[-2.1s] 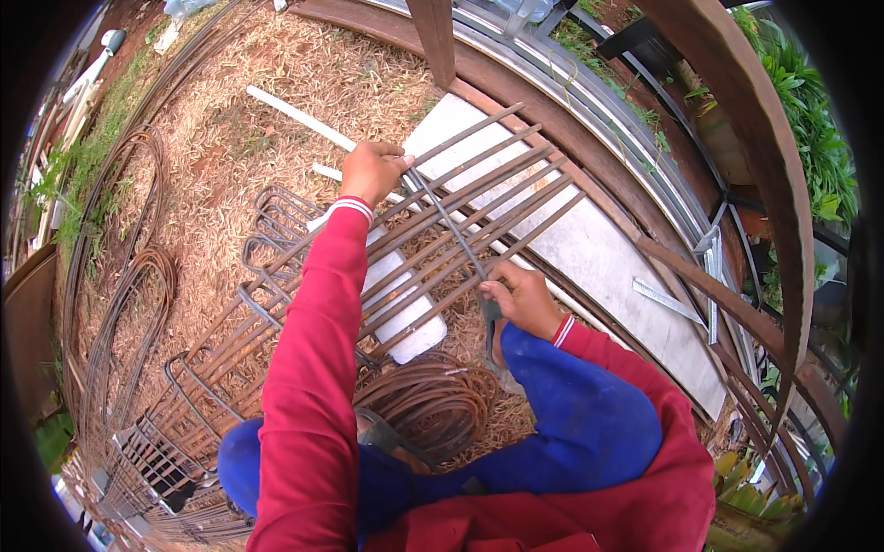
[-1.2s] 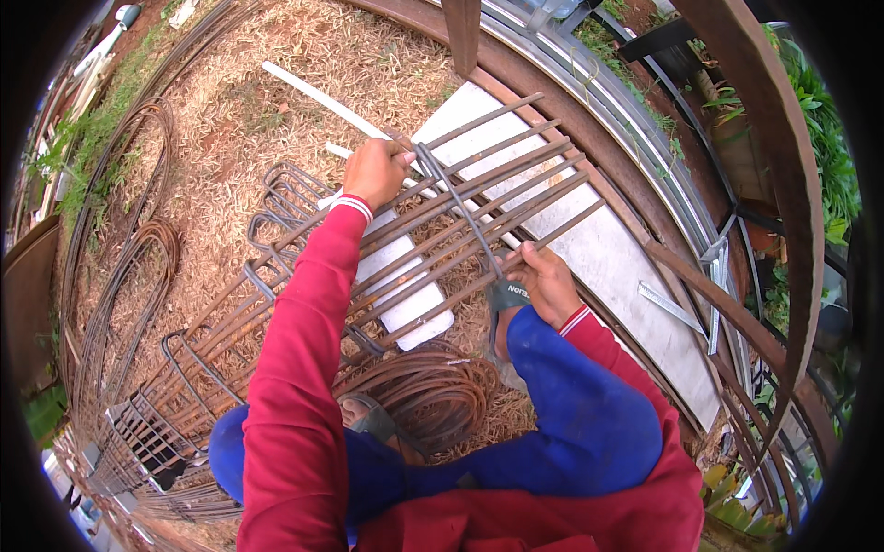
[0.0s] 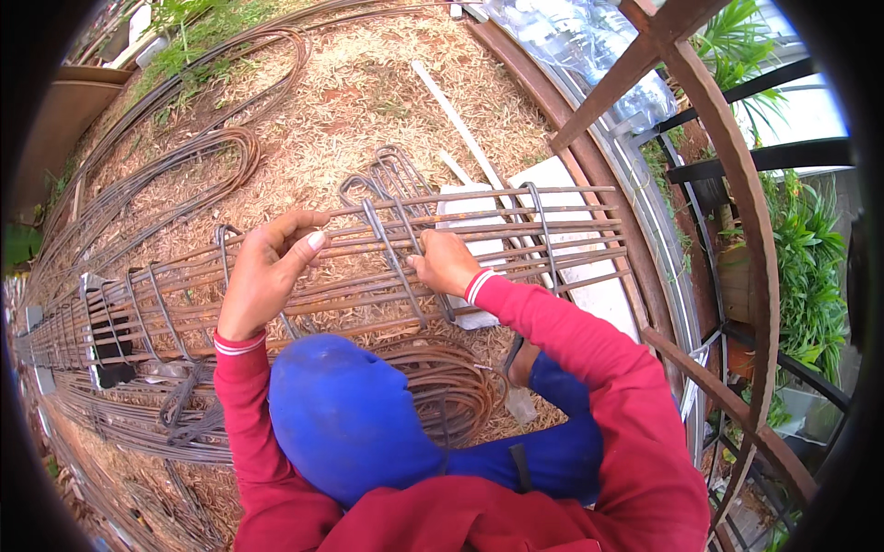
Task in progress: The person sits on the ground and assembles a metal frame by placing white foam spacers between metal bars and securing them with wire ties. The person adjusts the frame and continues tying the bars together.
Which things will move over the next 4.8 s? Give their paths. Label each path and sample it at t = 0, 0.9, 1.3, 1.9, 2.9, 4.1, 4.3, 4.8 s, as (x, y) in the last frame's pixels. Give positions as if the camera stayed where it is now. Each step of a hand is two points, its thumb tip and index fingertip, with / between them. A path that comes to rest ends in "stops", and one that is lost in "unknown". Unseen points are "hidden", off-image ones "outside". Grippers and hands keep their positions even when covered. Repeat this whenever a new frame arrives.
white foam block: (477, 241) (477, 241) (477, 241) (471, 256) (477, 265) (480, 260) (480, 261) (485, 255)
long rusty rebar cage: (325, 276) (325, 276) (325, 276) (312, 278) (323, 278) (323, 282) (344, 278) (344, 278)
gray steel stirrup: (416, 246) (452, 244) (455, 258) stops
left hand: (323, 236)/(328, 223) (330, 278)/(347, 269) (351, 331)/(372, 330) (340, 300)/(358, 291) (317, 260)/(340, 241) (349, 301)/(364, 285) (355, 326)/(367, 317) (395, 146)/(402, 159)
right hand: (413, 259)/(428, 253) (447, 249)/(462, 247) (502, 320)/(497, 331) (501, 310)/(474, 288) (512, 304)/(490, 291) (455, 188)/(467, 198) (461, 187)/(466, 190) (551, 319)/(542, 311)

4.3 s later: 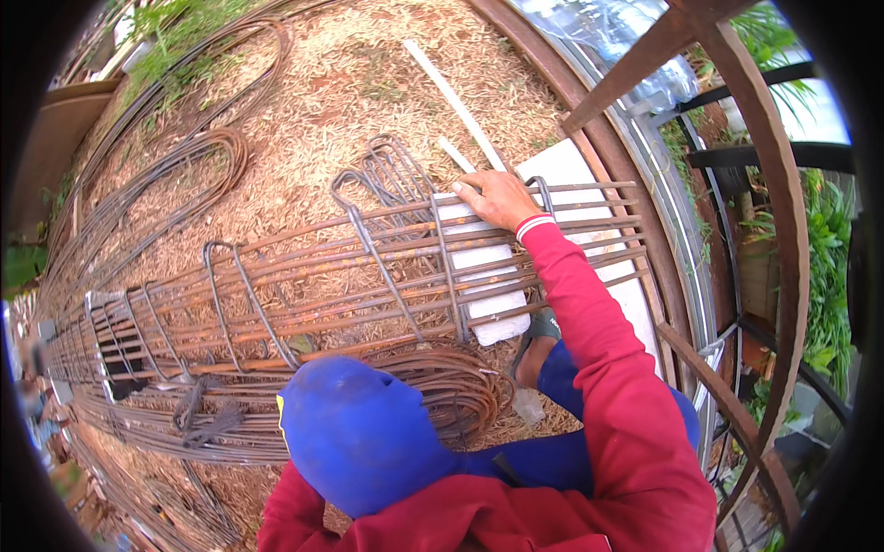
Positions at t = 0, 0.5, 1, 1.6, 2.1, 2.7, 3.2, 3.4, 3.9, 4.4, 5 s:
white foam block: (483, 265) (488, 263) (468, 267) (475, 268) (490, 267) (497, 267) (504, 265) (502, 257) stops
gray steel stirrup: (447, 268) (447, 268) (447, 268) (447, 268) (447, 268) (447, 268) (447, 268) (447, 268) (453, 275) (474, 277) (465, 267)
left hand: (353, 336)/(366, 324) (378, 147)/(390, 158) (471, 182)/(461, 190) (475, 179)/(467, 190) (499, 178)/(478, 184) (503, 175)/(491, 182) (518, 176)/(499, 182) (517, 166)/(490, 169) (448, 212)/(451, 191) (458, 208)/(462, 188) (406, 214)/(386, 190)
right hand: (461, 183)/(468, 184) (562, 320)/(553, 310) (510, 313)/(488, 299) (518, 309)/(495, 296) (526, 306)/(504, 294) (529, 306)/(509, 294) (520, 301)/(506, 290) (493, 320)/(479, 314) (455, 334)/(451, 319) (484, 321)/(472, 312) (434, 336)/(437, 331)

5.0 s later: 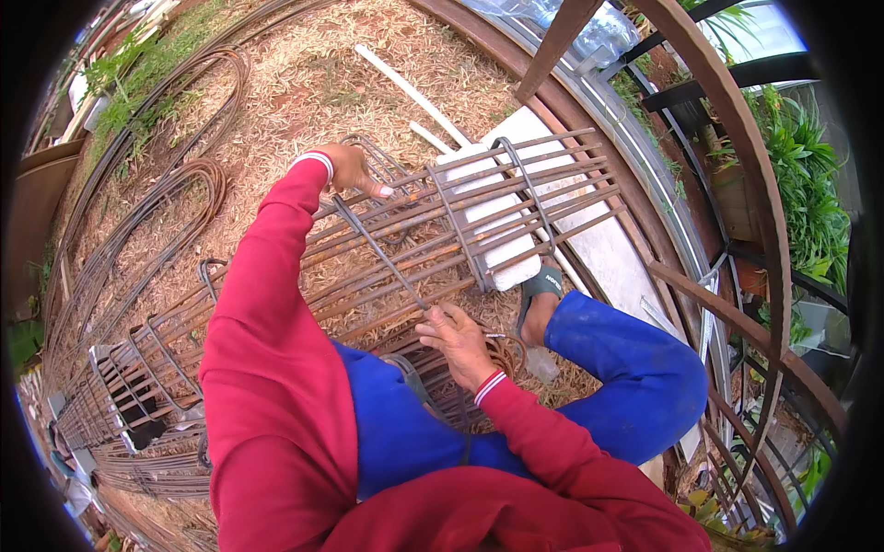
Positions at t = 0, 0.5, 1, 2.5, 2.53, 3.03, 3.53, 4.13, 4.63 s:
gray steel stirrup: (381, 254) (383, 272) (346, 269) (317, 284) stops
gray steel stirrup: hidden hidden hidden (249, 320) (250, 319) (249, 322) (200, 347) stops
gray steel stirrup: hidden (178, 365) (178, 365) (178, 365) (178, 365) (178, 365) (175, 345) (195, 331) (166, 373)
left hand: (386, 199)/(362, 183) (371, 219)/(354, 198) (292, 152)/(285, 130) (291, 359)/(282, 360) (291, 358)/(283, 358) (245, 385)/(234, 388) (200, 358)/(197, 361) (212, 357)/(207, 352) (177, 376)/(171, 374)
right hand: (435, 307)/(437, 305) (404, 323)/(408, 321) (388, 302)/(395, 300) (253, 289)/(239, 289) (250, 293)/(235, 296) (246, 295)/(235, 300) (302, 264)/(295, 253) (317, 256)/(309, 240) (361, 226)/(347, 193)

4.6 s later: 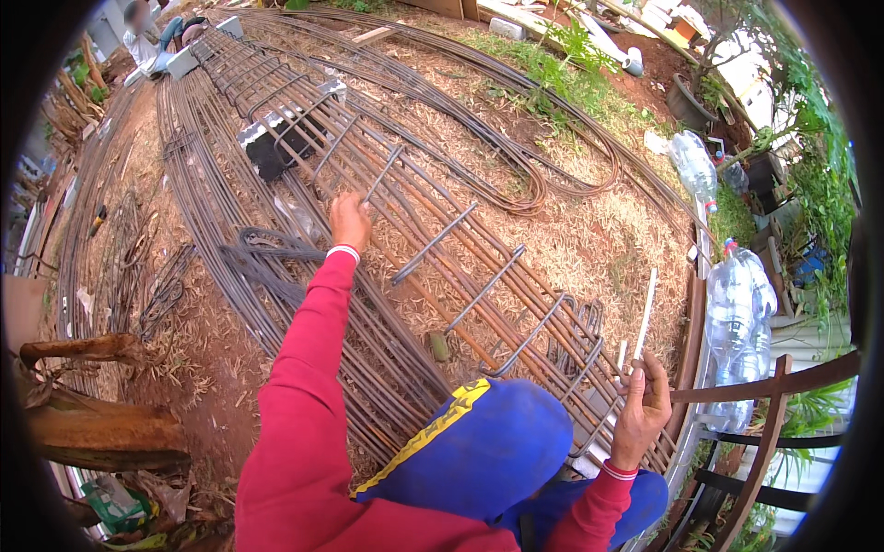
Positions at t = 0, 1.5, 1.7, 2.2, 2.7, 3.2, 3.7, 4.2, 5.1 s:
gray steel stirrup: (383, 175) (352, 161) (350, 162) (370, 228) stops
left hand: (363, 204)/(362, 196) (313, 187)/(315, 180) (315, 189)/(316, 182) (308, 199)/(299, 190) (542, 423)/(548, 385) (585, 435)/(590, 410) (555, 480)/(543, 469) (495, 542)/(484, 533) (291, 515)/(287, 493)
right hand: (639, 372)/(647, 354) (651, 424)/(665, 406) (649, 423)/(664, 405) (656, 432)/(669, 412) (642, 446)/(648, 434) (636, 445)/(636, 440) (595, 506)/(598, 502) outside/(614, 544) outside

